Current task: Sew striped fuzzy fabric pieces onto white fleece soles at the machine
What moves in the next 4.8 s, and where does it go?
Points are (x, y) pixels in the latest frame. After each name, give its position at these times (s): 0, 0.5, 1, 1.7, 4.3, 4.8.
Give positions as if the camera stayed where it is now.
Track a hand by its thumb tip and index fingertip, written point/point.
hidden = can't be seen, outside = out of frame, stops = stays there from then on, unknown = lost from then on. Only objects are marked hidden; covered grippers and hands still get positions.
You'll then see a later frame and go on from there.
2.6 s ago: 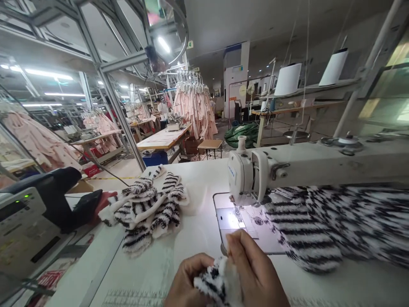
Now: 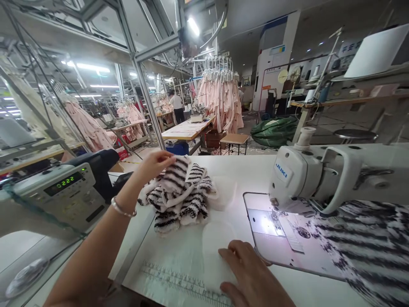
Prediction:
white fleece sole: (220, 252) (222, 250) (272, 285) (264, 261) (247, 264) (247, 264)
left hand: (178, 160)/(175, 160) (205, 184)/(208, 178) (217, 196)/(228, 198) (252, 255)/(240, 264) unknown
right hand: (236, 273)/(223, 259) (234, 267)/(225, 264) outside/(322, 293) outside/(341, 301) unknown

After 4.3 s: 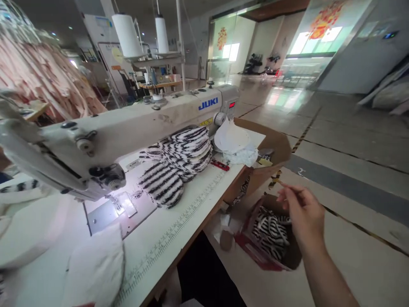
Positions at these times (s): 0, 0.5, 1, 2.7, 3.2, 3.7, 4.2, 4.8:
brown cardboard template: (226, 240) (226, 240) (226, 240) hidden hidden (223, 222) (241, 142) (224, 147)
right hand: (285, 187)/(281, 185) (251, 217)/(249, 217) (239, 280)/(240, 276) unknown

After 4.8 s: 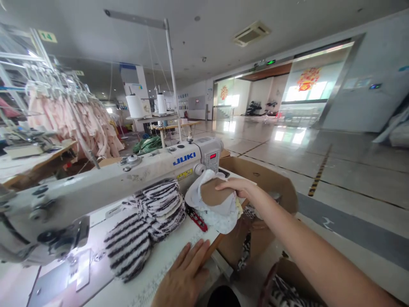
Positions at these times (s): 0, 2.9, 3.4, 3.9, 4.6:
right hand: (215, 182)/(214, 186) (243, 168)/(240, 166) (219, 170)/(218, 167) (225, 166)/(224, 162) (249, 174)/(242, 172)

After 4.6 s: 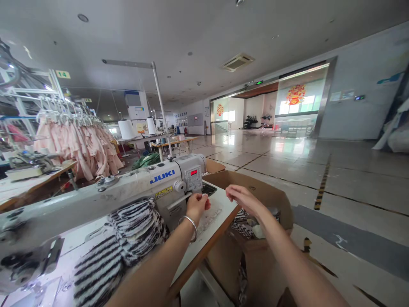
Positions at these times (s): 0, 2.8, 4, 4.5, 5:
right hand: (224, 189)/(220, 187) outside unknown

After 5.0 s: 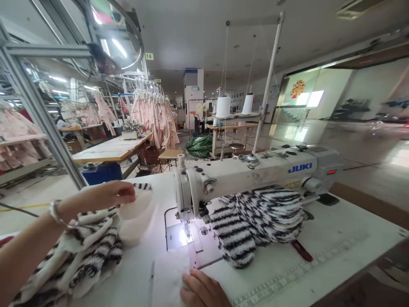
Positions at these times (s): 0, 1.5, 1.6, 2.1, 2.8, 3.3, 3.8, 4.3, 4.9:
white fleece sole: (171, 277) (175, 291) (175, 291) (175, 291) hidden hidden hidden hidden hidden
striped fuzzy fabric piece: (233, 236) (233, 236) (232, 237) (223, 250) (178, 290) (176, 293) (173, 294) (181, 289) (184, 265)
left hand: (137, 200)/(130, 204) (135, 197)/(137, 198) (144, 204)/(146, 204) (206, 243)/(218, 257) (165, 272)/(169, 253) (171, 253)/(168, 248) (173, 247)/(170, 251) (176, 269)/(187, 251) (177, 257)/(188, 240)

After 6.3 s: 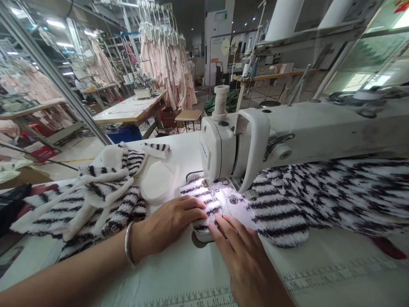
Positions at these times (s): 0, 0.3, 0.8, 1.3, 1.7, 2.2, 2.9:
striped fuzzy fabric piece: (203, 203) (199, 196) (192, 198) (203, 208) (205, 212) (207, 212) (206, 207)
left hand: (199, 217)/(209, 221) (203, 212)/(210, 212) (201, 208)/(208, 209) (199, 213)/(210, 214) (204, 225)/(218, 220) (214, 239)/(216, 232) (215, 234)/(225, 230)
right hand: (239, 249)/(210, 224) (241, 228)/(212, 213) (232, 240)/(210, 214) (238, 225)/(212, 210) (239, 217)/(216, 208) (268, 264)/(232, 232) (250, 248)/(222, 222)

